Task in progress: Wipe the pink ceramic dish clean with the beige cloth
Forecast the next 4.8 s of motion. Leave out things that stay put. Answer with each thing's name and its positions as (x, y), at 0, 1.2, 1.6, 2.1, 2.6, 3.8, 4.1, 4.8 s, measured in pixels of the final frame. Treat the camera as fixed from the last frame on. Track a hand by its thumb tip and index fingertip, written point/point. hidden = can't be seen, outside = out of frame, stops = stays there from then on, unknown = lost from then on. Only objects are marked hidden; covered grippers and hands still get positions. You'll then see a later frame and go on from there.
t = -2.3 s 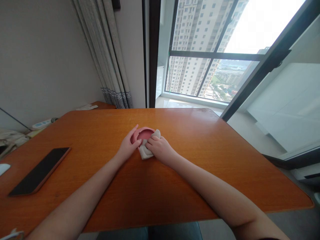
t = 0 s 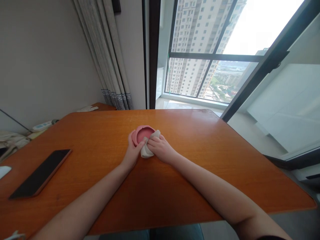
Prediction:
beige cloth: (149, 146) (149, 144) (148, 146) (152, 144) (151, 140) (147, 143) (151, 144) (150, 139)
right hand: (149, 148)/(148, 147) (150, 146)/(150, 146) (149, 147)/(149, 148) (154, 144)/(150, 140) (155, 146)/(147, 135) (148, 151)/(144, 139) (148, 156)/(146, 143) (149, 150)/(146, 138)

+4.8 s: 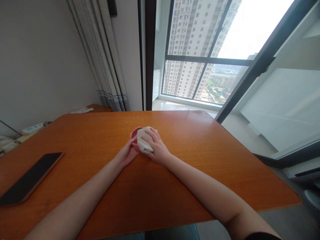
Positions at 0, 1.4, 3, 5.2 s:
pink ceramic dish: (138, 138) hidden (145, 142) (145, 146)
beige cloth: (145, 141) (146, 141) (157, 134) (155, 135)
right hand: (144, 151)/(141, 140) (145, 152)/(139, 143) (153, 136)/(148, 129) (153, 136)/(150, 133)

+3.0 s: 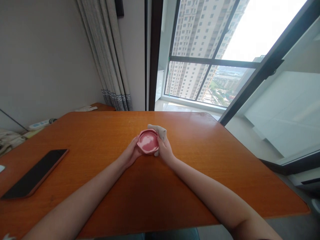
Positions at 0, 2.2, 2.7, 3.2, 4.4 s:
beige cloth: (160, 135) (158, 136) (162, 137) (164, 136) (156, 145)
right hand: (157, 136)/(152, 129) (156, 136)/(153, 133) (159, 133)/(155, 131) (161, 132)/(156, 131) (154, 137)/(151, 136)

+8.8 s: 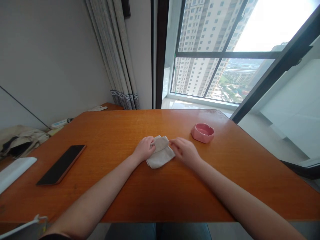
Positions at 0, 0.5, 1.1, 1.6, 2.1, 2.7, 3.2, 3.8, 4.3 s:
beige cloth: (161, 152) (157, 143) (162, 138) (161, 136) (162, 137) (155, 135) (156, 141) (159, 142) (162, 143)
left hand: (154, 145)/(153, 146) (138, 132)/(136, 133) (142, 136)/(138, 141) (140, 134)/(138, 140) (144, 138)/(139, 140) (135, 132)/(133, 131) (161, 151)/(169, 144) (154, 145)/(161, 134) (162, 146)/(164, 138)
right hand: (174, 146)/(167, 143) (174, 147)/(175, 148) (183, 135)/(182, 128) (185, 137)/(186, 125) (188, 139)/(182, 134) (175, 146)/(173, 139) (166, 155)/(161, 148) (166, 153)/(163, 140) (168, 149)/(163, 144)

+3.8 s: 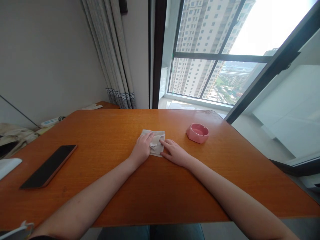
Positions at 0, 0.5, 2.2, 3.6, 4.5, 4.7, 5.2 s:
pink ceramic dish: (198, 133) (198, 133) (198, 133) (198, 133) (198, 133) (196, 132) (189, 129)
beige cloth: (154, 143) (156, 144) (214, 159) stops
left hand: (149, 146)/(156, 134) (157, 147)/(159, 138) (153, 158)/(156, 159) (152, 158)/(155, 160) (155, 155)/(153, 158) (157, 154)/(150, 157) (157, 151)/(155, 150)
right hand: (161, 153)/(158, 141) (162, 150)/(158, 144) (151, 156)/(143, 148) (152, 156)/(142, 148) (159, 150)/(155, 145) (185, 134)/(187, 129) (185, 136)/(189, 138)

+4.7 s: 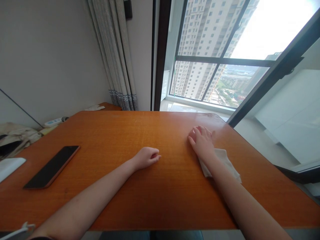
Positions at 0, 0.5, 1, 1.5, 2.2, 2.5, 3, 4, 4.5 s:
pink ceramic dish: (199, 135) (192, 132) (159, 144) (120, 129) stops
beige cloth: (220, 165) (220, 165) (220, 165) (220, 165) (203, 163) (173, 161) (149, 166) (105, 158) (105, 158)
left hand: (160, 157)/(153, 160) (159, 154)/(158, 153) (156, 155)/(153, 152) (126, 136)/(120, 134) (133, 136)/(132, 132) (174, 183)/(178, 173) (157, 165)/(156, 157) (136, 159)/(140, 153) (164, 150)/(167, 152)
right hand: (188, 137)/(190, 132) (188, 139)/(191, 141) (164, 157)/(162, 151) (184, 139)/(182, 138) (197, 154)/(194, 153) (172, 148)/(169, 147) (175, 146)/(172, 143) (167, 151)/(162, 148) (164, 150)/(160, 146)

